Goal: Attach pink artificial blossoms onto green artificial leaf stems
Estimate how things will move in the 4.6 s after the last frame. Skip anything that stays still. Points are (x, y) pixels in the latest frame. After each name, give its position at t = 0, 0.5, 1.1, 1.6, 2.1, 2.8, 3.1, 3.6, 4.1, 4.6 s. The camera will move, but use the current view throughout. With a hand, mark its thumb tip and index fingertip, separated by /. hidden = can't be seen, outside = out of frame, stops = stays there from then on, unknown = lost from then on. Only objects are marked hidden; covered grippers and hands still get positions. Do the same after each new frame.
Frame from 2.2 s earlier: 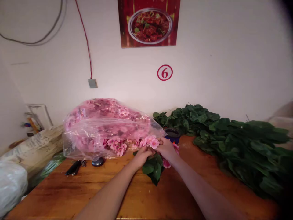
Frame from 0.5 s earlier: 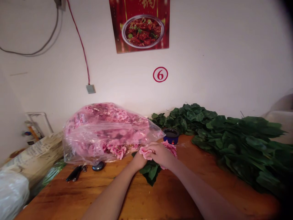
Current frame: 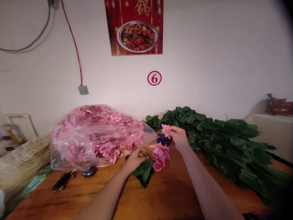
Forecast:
pink artificial blossom cluster: (166, 130) (169, 133) (168, 133) (170, 134) (169, 133) (152, 144) (152, 144) (151, 144) (151, 146) (150, 148)
left hand: (149, 158)/(147, 153) (149, 158)/(147, 157) (149, 157)/(145, 160) (147, 160)/(145, 160) (146, 159)/(144, 160) (143, 158)/(141, 158) stops
right hand: (166, 130)/(165, 132) (169, 132)/(167, 134) (170, 132)/(167, 134) (171, 133)/(169, 134) (168, 131)/(167, 134) (151, 145)/(152, 146) (151, 145)/(152, 145) (151, 145)/(152, 146) (150, 145)/(151, 148) (149, 155)/(150, 149)

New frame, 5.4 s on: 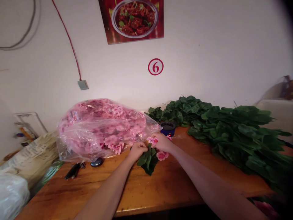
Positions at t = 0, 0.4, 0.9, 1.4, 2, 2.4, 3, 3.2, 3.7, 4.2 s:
pink artificial blossom cluster: (152, 141) (153, 141) (152, 141) (154, 139) (154, 141) (153, 142) (152, 142) (154, 139) (156, 135) (154, 136)
left hand: (148, 150)/(146, 151) (148, 150)/(146, 151) (148, 150)/(146, 151) (148, 150)/(146, 150) (149, 151)/(147, 153) (148, 152)/(147, 154) (148, 152)/(147, 155) (149, 150)/(147, 152) (147, 144)/(145, 147) (146, 143)/(147, 145)
right hand: (153, 146)/(152, 142) (154, 146)/(151, 143) (154, 146)/(150, 142) (153, 145)/(152, 140) (155, 146)/(151, 140) (154, 147)/(151, 143) (154, 147)/(151, 143) (154, 145)/(151, 139) (154, 138)/(155, 138) (153, 139)/(157, 139)

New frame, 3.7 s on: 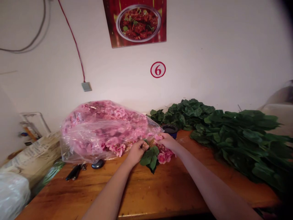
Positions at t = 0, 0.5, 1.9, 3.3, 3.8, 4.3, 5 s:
green leaf stem with pink blossoms: (153, 155) (152, 155) (150, 159) hidden (149, 160) stops
pink artificial blossom cluster: (158, 138) (156, 139) (147, 141) hidden hidden hidden hidden
pink artificial blossom cluster: hidden hidden hidden (107, 149) (135, 138) (144, 137) (147, 141)
right hand: (156, 141)/(157, 140) (155, 141)/(159, 142) (152, 141)/(151, 143) (112, 154)/(111, 156) (142, 139)/(142, 137) (148, 137)/(148, 136) (147, 138)/(144, 136)

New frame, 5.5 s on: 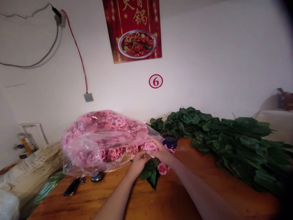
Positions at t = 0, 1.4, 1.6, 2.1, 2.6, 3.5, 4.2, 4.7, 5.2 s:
pink artificial blossom cluster: (151, 147) (146, 149) (149, 144) (174, 133) (172, 134) (177, 135) (157, 141) stops
right hand: (150, 152)/(147, 144) (152, 151)/(147, 154) (156, 145)/(155, 146) (176, 133)/(175, 134) (174, 135)/(172, 136) (180, 135)/(178, 136) (161, 143)/(160, 142) stops

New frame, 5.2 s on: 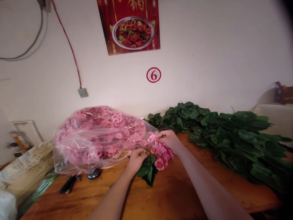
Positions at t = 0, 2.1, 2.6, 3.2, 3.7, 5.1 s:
green leaf stem with pink blossoms: (151, 164) (150, 168) (148, 159) (133, 146) (122, 136) hidden
pink artificial blossom cluster: (153, 138) (153, 148) (145, 134) hidden hidden hidden
left hand: (149, 153)/(147, 158) (151, 155)/(150, 160) (143, 145)/(144, 150) unknown
right hand: (156, 140)/(156, 139) (155, 149)/(152, 150) (166, 126)/(165, 126) (141, 154)/(143, 160) (138, 174)/(140, 179) (175, 166)/(175, 168)

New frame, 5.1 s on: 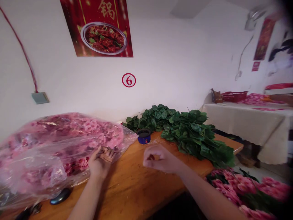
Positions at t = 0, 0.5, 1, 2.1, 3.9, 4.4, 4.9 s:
pile of green leaf stems: (195, 136) (195, 136) hidden (179, 137) (175, 139) stops
left hand: (102, 147)/(105, 151) (103, 148)/(105, 151) (104, 148)/(107, 151) (103, 148)/(106, 153) (107, 148)/(109, 153) stops

